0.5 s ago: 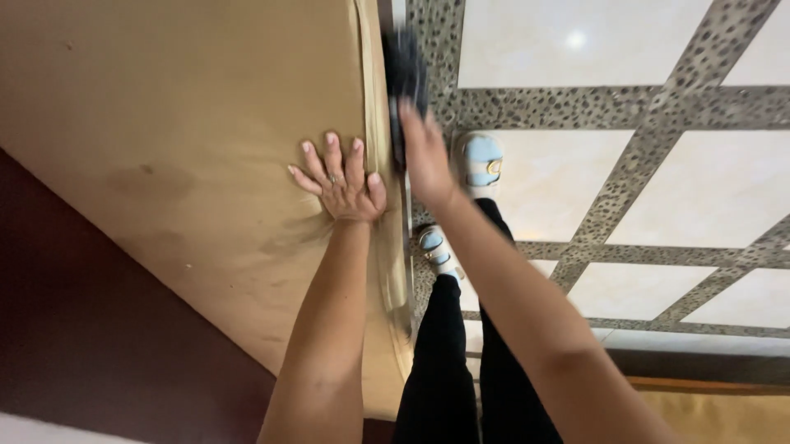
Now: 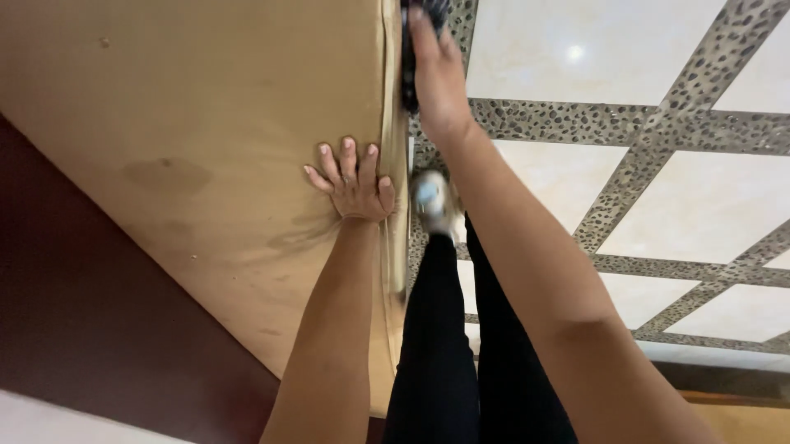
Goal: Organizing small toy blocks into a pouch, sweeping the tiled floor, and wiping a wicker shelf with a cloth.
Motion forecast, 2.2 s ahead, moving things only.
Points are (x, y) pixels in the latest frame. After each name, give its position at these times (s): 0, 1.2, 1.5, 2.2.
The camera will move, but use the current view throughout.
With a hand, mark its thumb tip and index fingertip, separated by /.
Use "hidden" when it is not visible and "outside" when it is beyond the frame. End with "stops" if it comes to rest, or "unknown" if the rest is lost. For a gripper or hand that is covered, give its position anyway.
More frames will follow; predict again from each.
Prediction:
dark checked cloth: (420, 35) (409, 28) outside outside
left hand: (382, 175)/(370, 142) outside outside outside
right hand: (418, 30)/(399, 31) (415, 22)/(399, 27) outside outside

